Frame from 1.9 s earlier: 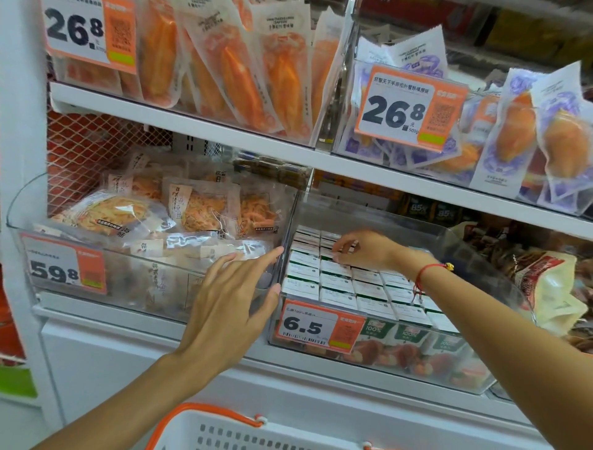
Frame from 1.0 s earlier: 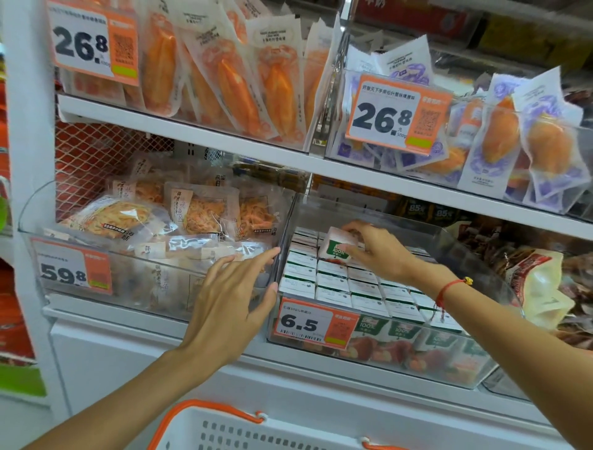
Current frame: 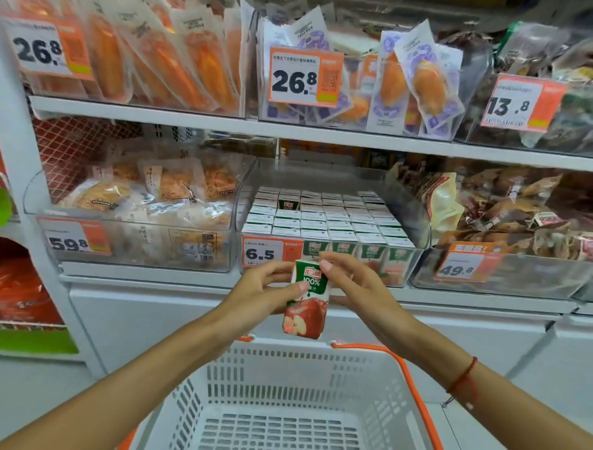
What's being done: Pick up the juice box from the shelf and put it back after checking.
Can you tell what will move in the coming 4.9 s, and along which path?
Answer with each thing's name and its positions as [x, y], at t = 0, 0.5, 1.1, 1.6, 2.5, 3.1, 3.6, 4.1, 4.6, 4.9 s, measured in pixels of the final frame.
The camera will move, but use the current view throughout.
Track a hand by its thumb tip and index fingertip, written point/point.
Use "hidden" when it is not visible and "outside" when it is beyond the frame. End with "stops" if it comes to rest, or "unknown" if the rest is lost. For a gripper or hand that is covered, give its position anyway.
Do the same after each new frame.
green and white apple juice box: [307, 300] [299, 290] [307, 308] [311, 293] [313, 310] [296, 293] [305, 292] [301, 289] [309, 284] [325, 272]
left hand: [307, 278]/[307, 262] [292, 274]/[293, 269] [311, 283]/[309, 277] [309, 275]/[310, 270] [309, 292]/[313, 286] [303, 278]/[299, 279] [301, 279]/[294, 276] [291, 275]/[295, 297] [301, 270]/[303, 272] [318, 292]/[313, 256]
right hand: [323, 267]/[310, 258] [306, 307]/[305, 284] [320, 284]/[320, 301] [311, 318]/[303, 294] [322, 292]/[310, 287] [294, 314]/[303, 287] [291, 321]/[312, 289] [316, 283]/[306, 282] [327, 295]/[316, 279] [328, 294]/[325, 262]

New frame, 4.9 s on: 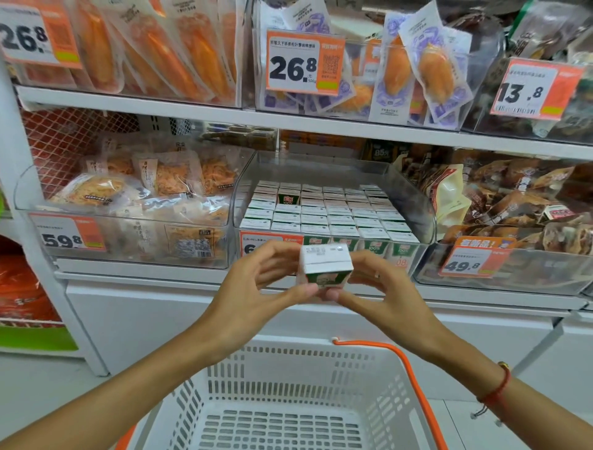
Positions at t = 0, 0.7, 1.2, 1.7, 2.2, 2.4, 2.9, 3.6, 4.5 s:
green and white apple juice box: [325, 269] [323, 266] [317, 256] [294, 173] [287, 200] stops
green and white apple juice box: [289, 192] [289, 192] [289, 192] [289, 192] [289, 192] [289, 192] [291, 192] [292, 177] [296, 305]
left hand: [318, 291]/[313, 252] [315, 283]/[312, 243] [305, 257]/[300, 215] [236, 213]/[238, 188] [234, 213]/[236, 189] [235, 213]/[237, 189] [234, 212]/[235, 189] [234, 214]/[235, 190] [297, 288]/[300, 284]
right hand: [329, 292]/[326, 259] [334, 283]/[341, 237] [325, 260]/[317, 220] [296, 177]/[295, 155] [291, 202]/[287, 195] [291, 201]/[286, 197] [290, 198]/[288, 191] [295, 172]/[292, 157] [317, 272]/[307, 277]

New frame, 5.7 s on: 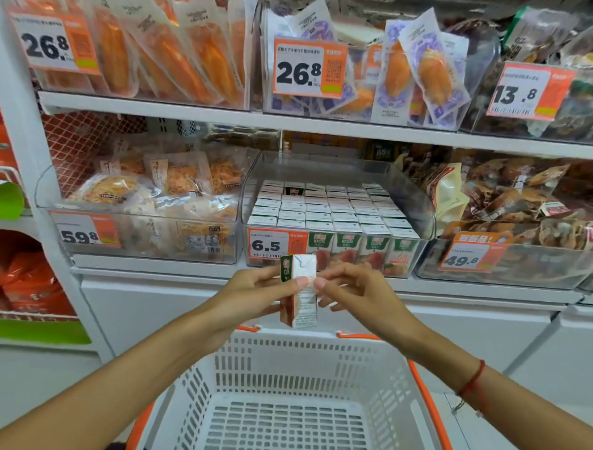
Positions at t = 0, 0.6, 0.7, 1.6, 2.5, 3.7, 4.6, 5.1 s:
green and white apple juice box: [299, 291] [308, 278] [308, 276] [314, 275] [313, 283] [318, 287] [311, 255] [300, 259]
left hand: [307, 279]/[311, 269] [309, 268]/[310, 257] [302, 268]/[301, 262] [305, 268]/[307, 264] [320, 304]/[319, 248] [313, 266]/[315, 285] [314, 254]/[298, 229] [294, 250]/[290, 227]
right hand: [312, 284]/[313, 280] [308, 301]/[306, 272] [306, 300]/[315, 269] [303, 305]/[323, 274] [316, 313]/[307, 271] [327, 262]/[314, 261] [324, 274]/[318, 254] [313, 285]/[308, 239]

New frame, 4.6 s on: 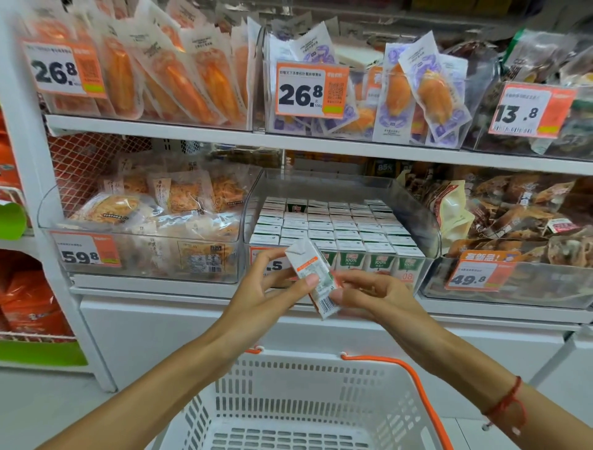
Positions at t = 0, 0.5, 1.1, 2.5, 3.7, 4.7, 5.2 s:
green and white apple juice box: [314, 277] [303, 282] [297, 191] [292, 212] hidden [297, 211] [297, 211]
green and white apple juice box: [297, 202] [297, 202] [297, 202] [297, 202] [305, 184] [320, 325] [313, 297]
left hand: [317, 277]/[301, 250] [297, 273]/[293, 248] [303, 193]/[298, 174] [295, 210]/[300, 209] [302, 166]/[297, 163] [315, 304]/[314, 282] [299, 286]/[295, 277]
right hand: [328, 298]/[321, 275] [317, 309]/[312, 261] [343, 231]/[341, 225] [346, 239]/[336, 231] [343, 239]/[341, 234] [335, 291]/[320, 309] [321, 323]/[321, 290]

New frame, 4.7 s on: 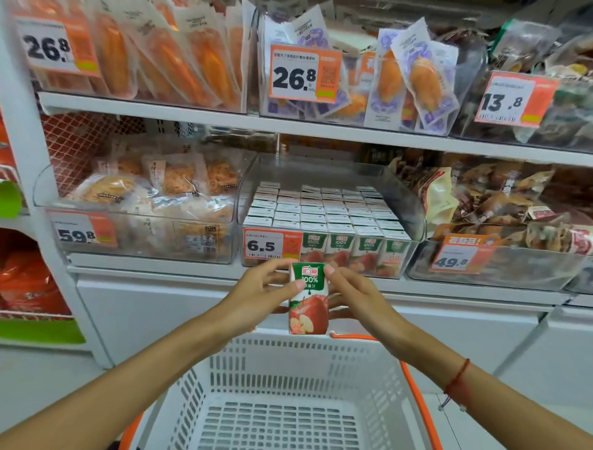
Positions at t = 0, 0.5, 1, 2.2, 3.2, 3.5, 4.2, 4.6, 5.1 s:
green and white apple juice box: [309, 299] [302, 273] [299, 283] [309, 279] [313, 273] [307, 268] [313, 298] [311, 275] [319, 266]
left hand: [304, 280]/[304, 261] [289, 263]/[286, 256] [305, 271]/[290, 266] [304, 278]/[307, 285] [321, 289]/[316, 238] [318, 286]/[307, 236] [308, 272]/[301, 310] [317, 277]/[292, 262] [312, 262]/[300, 241]
right hand: [324, 268]/[309, 285] [310, 296]/[310, 267] [307, 293]/[308, 274] [307, 298]/[317, 276] [327, 278]/[323, 242] [324, 286]/[312, 247] [326, 278]/[309, 275] [313, 299]/[310, 262] [319, 300]/[324, 257]

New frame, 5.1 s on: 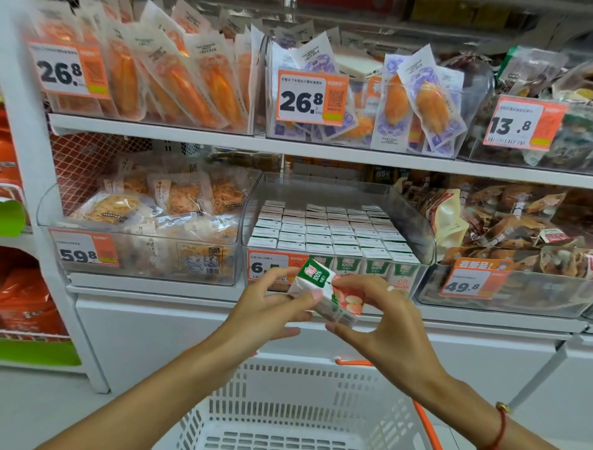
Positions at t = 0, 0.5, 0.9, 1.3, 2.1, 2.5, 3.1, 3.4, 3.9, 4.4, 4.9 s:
green and white apple juice box: [326, 293] [300, 264] [298, 198] [294, 198] [294, 208] hidden hidden hidden hidden hidden [298, 210]
green and white apple juice box: [320, 256] [320, 256] [320, 256] [320, 256] [320, 256] [320, 256] [320, 256] [379, 242] [403, 201] [452, 244] [346, 346]
left hand: [320, 290]/[306, 266] [294, 256]/[288, 242] [301, 196]/[295, 180] [297, 201]/[301, 180] [295, 205]/[304, 206] [320, 222]/[326, 217] [326, 255]/[326, 244] [327, 253]/[317, 244] [330, 210]/[327, 200] [317, 227]/[323, 236] [315, 316]/[315, 309]
right hand: [326, 329]/[331, 283] [319, 299]/[310, 266] [356, 239]/[340, 237] [355, 239]/[340, 243] [357, 241]/[348, 250] [356, 242]/[345, 246] [384, 274]/[380, 259] [381, 276]/[379, 263] [381, 277]/[380, 261] [323, 271]/[312, 271] [330, 293]/[315, 308]

